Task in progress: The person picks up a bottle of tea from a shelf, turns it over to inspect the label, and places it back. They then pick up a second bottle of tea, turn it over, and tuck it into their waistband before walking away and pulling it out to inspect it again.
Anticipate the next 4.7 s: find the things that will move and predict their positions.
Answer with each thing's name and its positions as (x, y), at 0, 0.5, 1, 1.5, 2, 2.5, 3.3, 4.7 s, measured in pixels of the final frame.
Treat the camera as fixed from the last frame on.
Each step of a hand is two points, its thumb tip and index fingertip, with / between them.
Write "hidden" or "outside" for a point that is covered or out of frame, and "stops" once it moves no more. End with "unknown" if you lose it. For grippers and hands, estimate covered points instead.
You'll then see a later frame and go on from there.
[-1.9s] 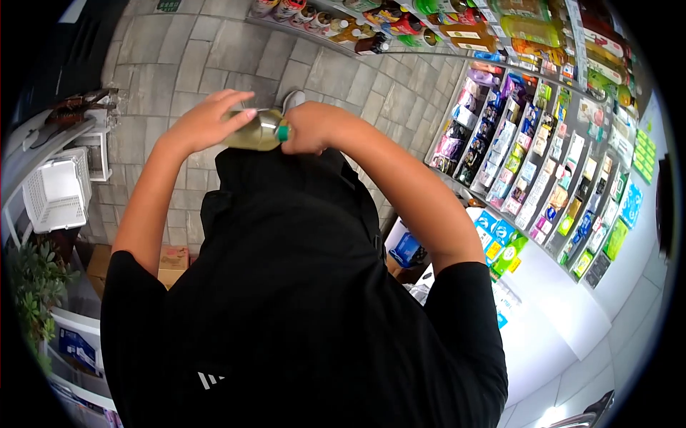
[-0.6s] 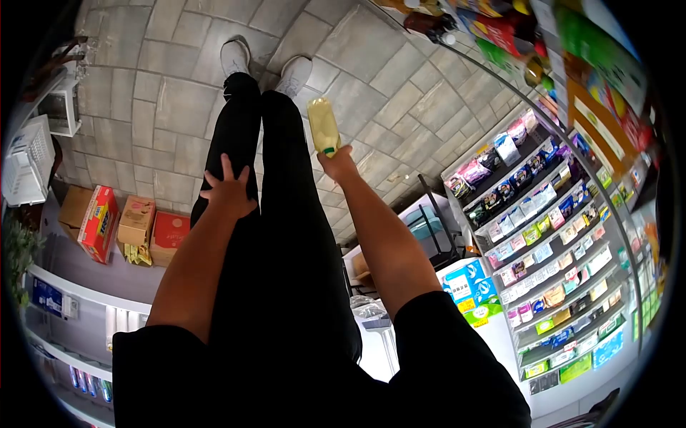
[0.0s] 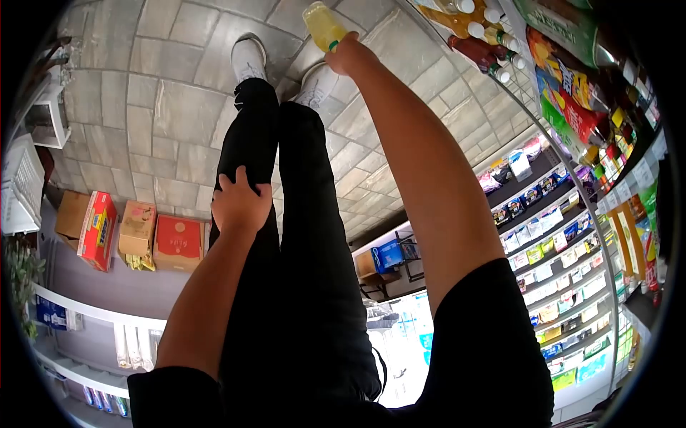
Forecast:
pale yellow tea bottle with white cap: (324, 27) (308, 15) (303, 19) (309, 23) stops
pale yellow tea bottle with white cap: (493, 35) (493, 35) (493, 35) (493, 35) (493, 35) (492, 40) (482, 43) (458, 56)
left hand: (258, 186)/(239, 169) (249, 181)/(231, 164) (248, 180)/(230, 163) (261, 181)/(242, 162) (274, 181)/(252, 164) (281, 181)/(260, 164) (279, 180)/(258, 162) (273, 178)/(252, 163)
right hand: (329, 57)/(359, 40) (308, 31)/(328, 19) (300, 33)/(317, 25) (329, 17)/(348, 21) (483, 51)/(500, 57) (490, 42)/(514, 43) (479, 49)/(488, 54) (446, 71)/(449, 82)

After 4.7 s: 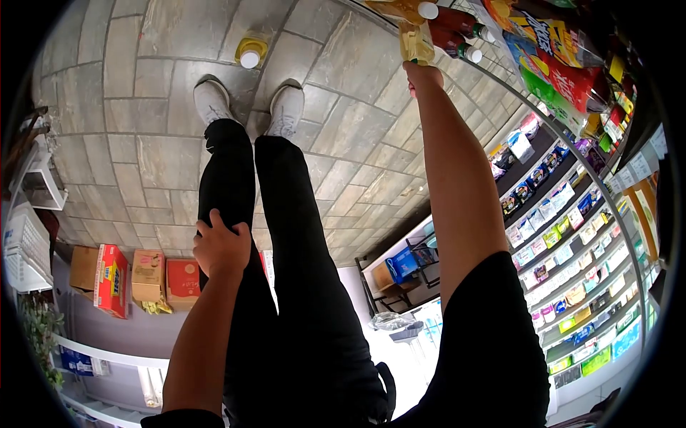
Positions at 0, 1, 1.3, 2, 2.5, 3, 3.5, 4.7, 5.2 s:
pale yellow tea bottle with white cap: (416, 45) outside hidden hidden hidden hidden hidden hidden hidden
left hand: (233, 227)/(212, 215) outside unknown
right hand: (404, 66)/(411, 77) outside unknown

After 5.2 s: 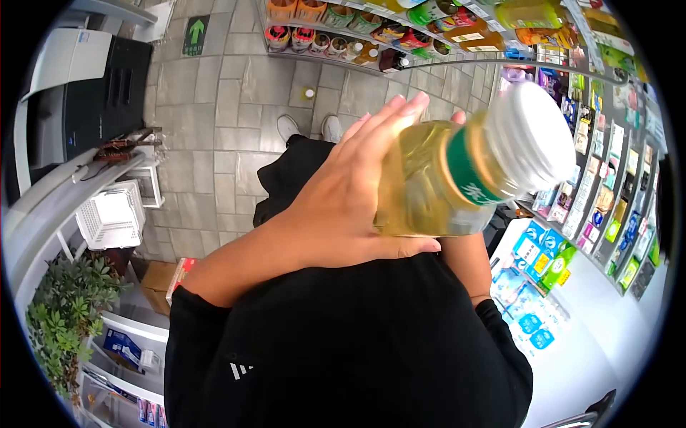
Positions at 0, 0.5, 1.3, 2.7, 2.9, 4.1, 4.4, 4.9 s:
pale yellow tea bottle with white cap: (456, 177) (407, 202) (392, 193) (325, 172) (323, 175) (330, 159) (361, 147) (349, 117)
left hand: (420, 251)/(401, 112) (373, 257)/(350, 141) (355, 251)/(323, 140) (278, 273)/(275, 273) (275, 283)/(271, 279) (273, 287)/(269, 277) (258, 269)/(253, 260) (217, 149)/(220, 123)
right hand: (470, 112)/(426, 106) (383, 138)/(319, 161) (347, 136)/(299, 176) (320, 138)/(294, 199) (316, 134)/(291, 202) (316, 136)/(292, 189) (358, 118)/(316, 173) (381, 62)/(295, 118)

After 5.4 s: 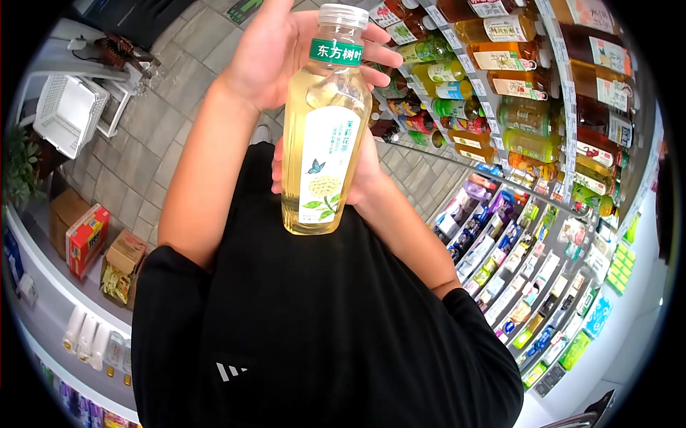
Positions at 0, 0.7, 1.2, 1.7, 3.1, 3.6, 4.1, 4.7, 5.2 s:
pale yellow tea bottle with white cap: (325, 134) (288, 140) (282, 145) (290, 154) (310, 165) (310, 166) (312, 163) (329, 156) (334, 150)
left hand: outside/(382, 38) (279, 19)/(309, 61) (259, 28)/(292, 60) (270, 41)/(300, 72) unknown
right hand: (344, 97)/(284, 131) (305, 104)/(259, 139) (296, 110)/(254, 144) (304, 120)/(262, 151) (327, 136)/(286, 163) (321, 134)/(281, 162) (338, 128)/(282, 159) (350, 120)/(300, 154) (348, 120)/(304, 148)

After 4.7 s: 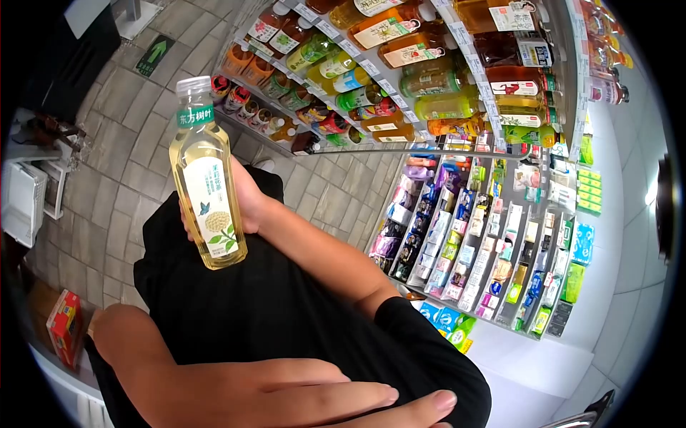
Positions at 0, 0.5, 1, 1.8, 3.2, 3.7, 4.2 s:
pale yellow tea bottle with white cap: (207, 184) (209, 177) (212, 169) (212, 166) (291, 233) (335, 307) (331, 343)
left hand: (414, 417)/(451, 412) outside outside outside (269, 247)/(271, 191) (346, 297)/(346, 274) (361, 330)/(364, 314)
right hand: (219, 143)/(179, 190) (217, 143)/(181, 184) (225, 130)/(184, 180) (220, 130)/(183, 173) (310, 203)/(257, 212) (337, 276)/(306, 297) (333, 319)/(318, 315)

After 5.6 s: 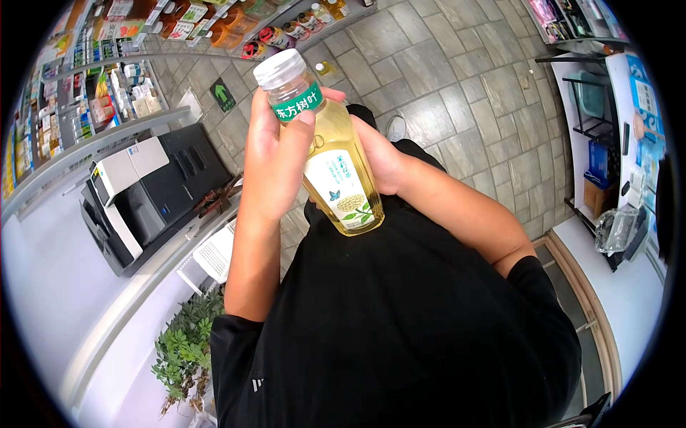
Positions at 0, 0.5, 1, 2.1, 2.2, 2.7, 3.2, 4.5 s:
pale yellow tea bottle with white cap: (330, 155) (326, 170) (325, 179) (334, 180) (334, 178) (333, 174) (331, 170) (292, 174)
left hand: (309, 111)/(306, 80) (302, 148)/(301, 97) (284, 198)/(298, 98) (308, 205)/(306, 98) (307, 202)/(305, 98) (307, 194)/(305, 94) (309, 189)/(304, 94) (265, 195)/(229, 122)
right hand: (335, 111)/(296, 132) (332, 126)/(295, 149) (329, 133)/(290, 156) (336, 128)/(297, 169) (330, 144)/(298, 169) (332, 142)/(300, 165) (330, 142)/(300, 165) (292, 140)/(281, 169)

